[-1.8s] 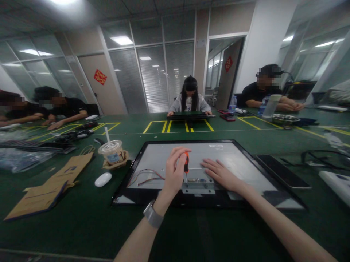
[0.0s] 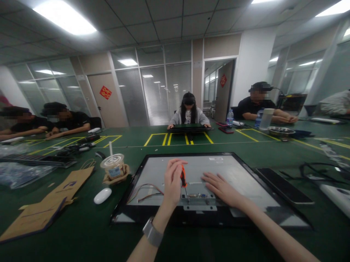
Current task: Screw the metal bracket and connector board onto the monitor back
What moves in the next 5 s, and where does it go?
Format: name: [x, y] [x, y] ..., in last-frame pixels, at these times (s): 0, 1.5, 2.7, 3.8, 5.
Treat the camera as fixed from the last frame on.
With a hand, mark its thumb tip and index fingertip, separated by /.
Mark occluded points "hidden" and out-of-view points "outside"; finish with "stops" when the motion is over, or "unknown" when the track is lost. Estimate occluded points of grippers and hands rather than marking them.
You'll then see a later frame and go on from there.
left hand: [181, 165]/[186, 165] [185, 166]/[190, 164] [184, 166]/[188, 165] [187, 168]/[193, 166] [189, 169]/[189, 163]

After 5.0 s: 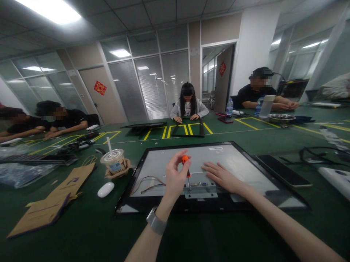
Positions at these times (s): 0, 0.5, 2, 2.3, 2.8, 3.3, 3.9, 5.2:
left hand: [188, 160]/[188, 153] [184, 158]/[190, 156] [184, 158]/[190, 157] [187, 159]/[188, 156] [185, 158]/[186, 156] [181, 157]/[186, 156] [186, 158]/[190, 155] [182, 157]/[187, 156]
right hand: [206, 174]/[200, 168] [206, 174]/[200, 168] [206, 174]/[200, 168] [206, 174]/[201, 169] [224, 211]/[201, 185] unknown

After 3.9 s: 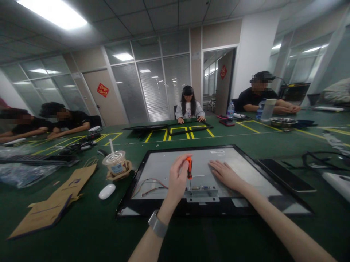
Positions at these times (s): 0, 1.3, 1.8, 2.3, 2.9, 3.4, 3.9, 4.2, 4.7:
left hand: [188, 161]/[192, 157] [184, 159]/[189, 159] [188, 161]/[192, 159] [189, 162]/[191, 160] [187, 161]/[191, 161] [185, 159]/[190, 160] [186, 158]/[189, 161] [181, 157]/[187, 158] [183, 158]/[187, 158]

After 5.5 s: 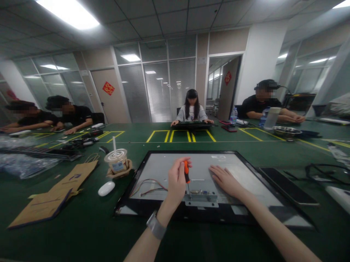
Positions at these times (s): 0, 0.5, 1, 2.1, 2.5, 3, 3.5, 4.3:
left hand: [183, 161]/[190, 161] [189, 164]/[191, 166] [188, 164]/[189, 161] [186, 163]/[191, 163] [187, 163]/[191, 161] stops

